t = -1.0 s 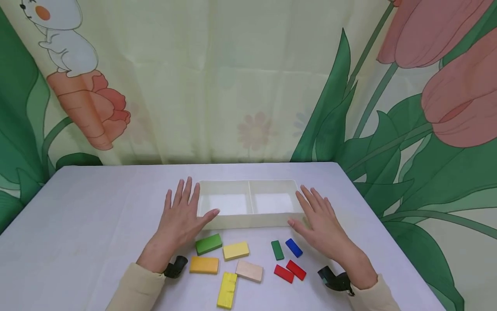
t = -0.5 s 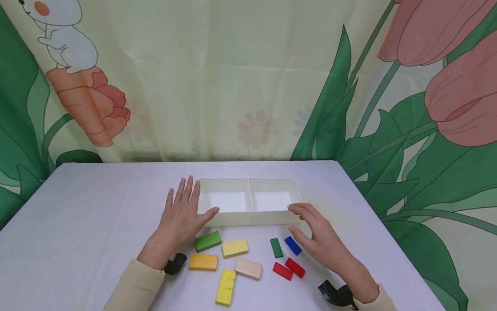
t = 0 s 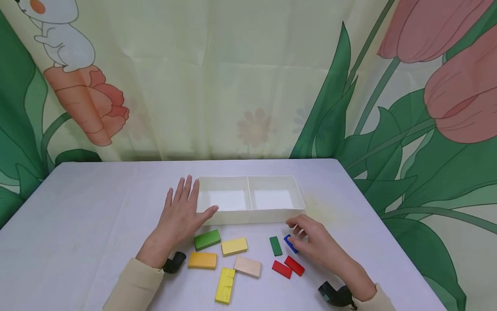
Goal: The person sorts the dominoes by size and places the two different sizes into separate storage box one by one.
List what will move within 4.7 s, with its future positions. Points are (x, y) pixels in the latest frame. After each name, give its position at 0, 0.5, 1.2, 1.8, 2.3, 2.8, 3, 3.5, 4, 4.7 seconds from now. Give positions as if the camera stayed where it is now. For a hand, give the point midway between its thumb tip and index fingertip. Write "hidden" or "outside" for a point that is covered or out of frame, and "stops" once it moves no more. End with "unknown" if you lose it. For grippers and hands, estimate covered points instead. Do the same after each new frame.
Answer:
small blue domino: (291, 244) (292, 242) (287, 237) (284, 230) (282, 214) (277, 197) (275, 195) (269, 193) (263, 193) (257, 196)
right hand: (290, 234) (290, 243) (286, 239) (284, 231) (282, 215) (277, 198) (276, 195) (268, 192) (263, 194) (257, 197)

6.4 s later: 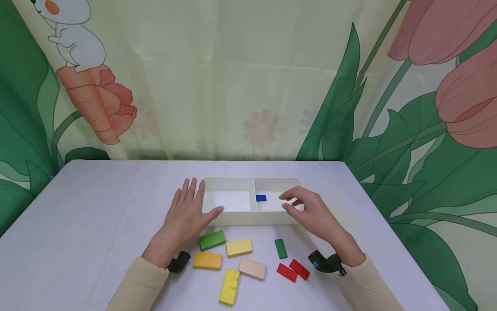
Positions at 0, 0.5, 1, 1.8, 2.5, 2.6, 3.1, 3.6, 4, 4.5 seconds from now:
small dark green domino: (280, 249) (280, 249) (280, 249) (280, 249) (279, 244) (280, 244) (279, 243) (279, 240) (278, 232) (278, 216)
right hand: (284, 202) (286, 219) (282, 237) (272, 244) (276, 245) (278, 245) (278, 246) (278, 245) (279, 236) (281, 222)

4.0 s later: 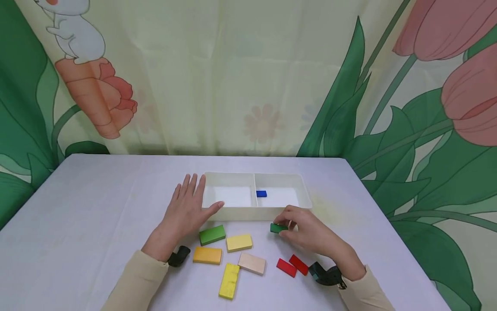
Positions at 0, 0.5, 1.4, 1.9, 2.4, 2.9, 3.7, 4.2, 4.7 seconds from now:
small dark green domino: (279, 228) (279, 213) (273, 195) (265, 198) (263, 199) (262, 198) stops
right hand: (279, 233) (281, 218) (274, 199) (267, 200) (266, 202) (265, 199) (266, 196) (266, 195) (281, 198)

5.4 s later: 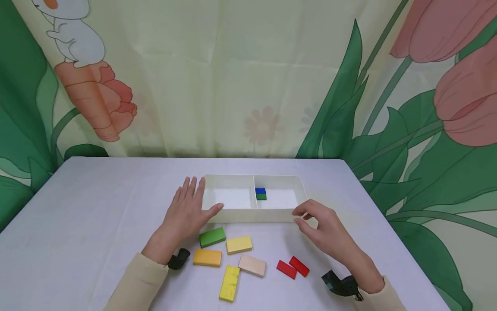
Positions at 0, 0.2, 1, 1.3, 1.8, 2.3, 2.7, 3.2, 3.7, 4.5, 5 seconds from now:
small red domino: (299, 266) (299, 266) (299, 266) (299, 266) (299, 266) (299, 266) (303, 262) (300, 253) (296, 245) (287, 231) (283, 213)
small red domino: (287, 270) (287, 270) (287, 270) (287, 270) (285, 269) (282, 250) (273, 246) stops
right hand: (297, 218) (297, 229) (293, 261) (287, 262) (284, 265) (283, 252) (288, 253) (288, 249) (290, 243) (289, 233) (287, 217)

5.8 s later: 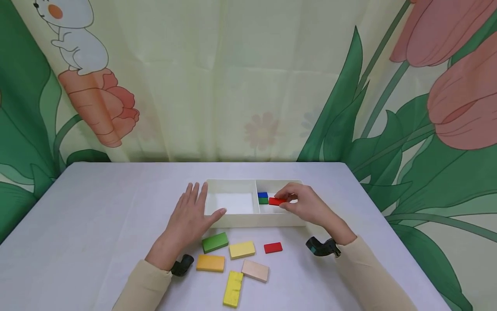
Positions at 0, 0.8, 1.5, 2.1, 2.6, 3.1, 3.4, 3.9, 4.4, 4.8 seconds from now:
small red domino: (277, 201) (272, 205) (267, 206) stops
right hand: (280, 203) (274, 206) (271, 207) (268, 207) (279, 203) (287, 214) (290, 221) (285, 234) (280, 247) (278, 251)

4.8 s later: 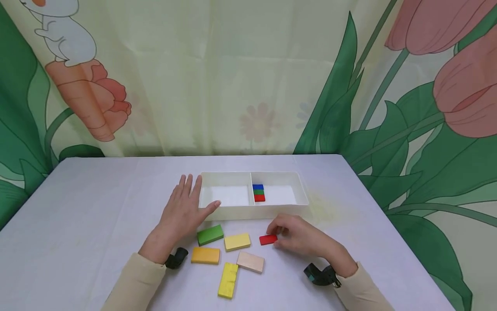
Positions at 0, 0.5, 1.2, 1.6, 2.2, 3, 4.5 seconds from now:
small red domino: (269, 239) (268, 240) (272, 233) (276, 222) (275, 201) (270, 197) (262, 203)
right hand: (273, 242) (270, 243) (273, 236) (279, 226) (277, 204) (272, 200) (264, 205)

